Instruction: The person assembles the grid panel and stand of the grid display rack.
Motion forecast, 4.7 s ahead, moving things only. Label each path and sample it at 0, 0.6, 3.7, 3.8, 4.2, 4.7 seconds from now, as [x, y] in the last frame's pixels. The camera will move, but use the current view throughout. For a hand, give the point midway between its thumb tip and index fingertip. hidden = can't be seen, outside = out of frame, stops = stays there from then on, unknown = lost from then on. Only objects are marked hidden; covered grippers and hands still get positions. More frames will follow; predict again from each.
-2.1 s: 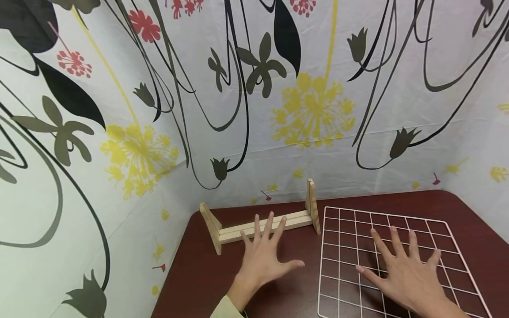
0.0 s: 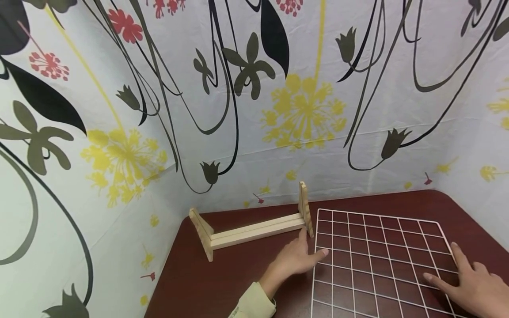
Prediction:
white wire grid panel: [385, 267] [385, 267] [384, 248] [384, 245] [383, 240] [363, 238]
left hand: [320, 238] [327, 238] [312, 215] [310, 213] [304, 210] [281, 211]
right hand: [449, 262] [459, 260] unknown

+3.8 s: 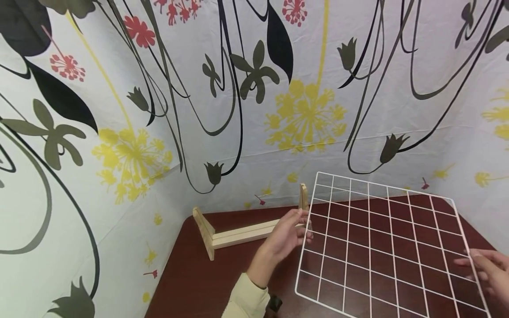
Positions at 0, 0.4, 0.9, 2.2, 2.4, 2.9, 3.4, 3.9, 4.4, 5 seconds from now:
white wire grid panel: [383, 243] [381, 239] [362, 236] [332, 238] [328, 239] [331, 241] [333, 239] [339, 239] [348, 244] [347, 244]
left hand: [311, 213] [306, 210] [284, 210] [254, 227] [251, 228] [253, 232] [256, 232] [260, 232] [265, 235] [269, 236]

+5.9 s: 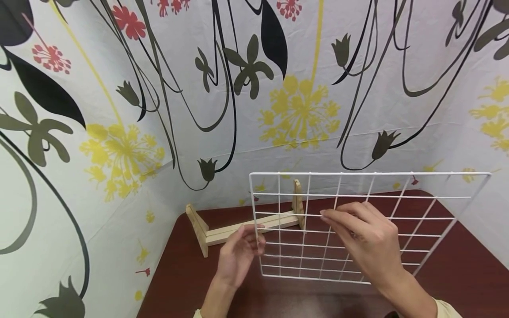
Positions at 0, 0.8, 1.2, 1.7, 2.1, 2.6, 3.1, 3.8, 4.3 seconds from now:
wooden rack stand: [252, 228] [252, 228] [252, 228] [252, 228] [258, 227] [269, 225] [277, 225] [286, 228] [297, 229]
left hand: [257, 228] [176, 212] [183, 206] [194, 204] [199, 203] [213, 199] [220, 199] [231, 199] [241, 199]

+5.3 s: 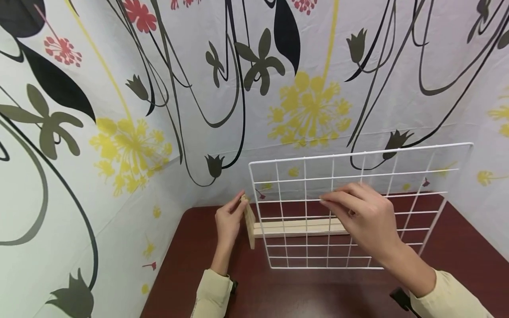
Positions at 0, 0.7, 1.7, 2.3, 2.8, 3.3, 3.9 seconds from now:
white wire grid panel: [342, 217] [323, 169] [303, 140] [299, 137] [298, 137] [297, 141] [297, 141]
right hand: [327, 199] [308, 153] [287, 122] [281, 118] [280, 119] stops

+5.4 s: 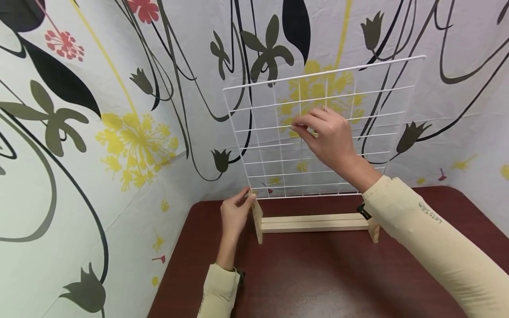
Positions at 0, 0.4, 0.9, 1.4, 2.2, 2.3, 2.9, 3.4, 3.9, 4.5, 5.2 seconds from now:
white wire grid panel: [313, 143] [314, 147] [316, 149] [315, 150] [313, 150] [313, 149] [311, 152] [312, 157] [311, 161] [312, 168] [312, 174]
left hand: [256, 191] [251, 161] [250, 129] [249, 129] [248, 130] [248, 130] [247, 134] [248, 140] [249, 146] [252, 153] [254, 161]
right hand: [297, 126] [299, 131] [301, 133] [305, 132] [426, 95] [415, 100] [402, 107] [398, 114] [396, 122] [393, 133] [392, 143]

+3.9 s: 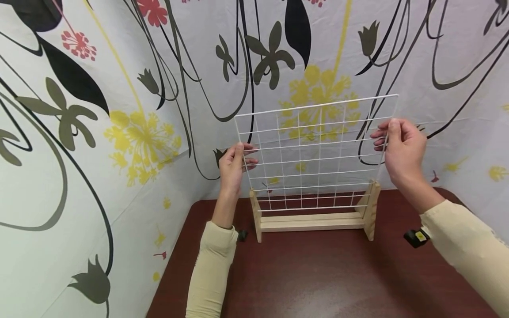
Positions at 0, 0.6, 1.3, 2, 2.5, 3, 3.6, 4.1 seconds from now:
white wire grid panel: [310, 160] [311, 167] [311, 172] [310, 177] [310, 177] [310, 178] [310, 177] hidden
left hand: [252, 144] [254, 152] [255, 160] [256, 164] stops
right hand: [391, 123] [388, 134] [386, 144] [385, 149] [385, 151] stops

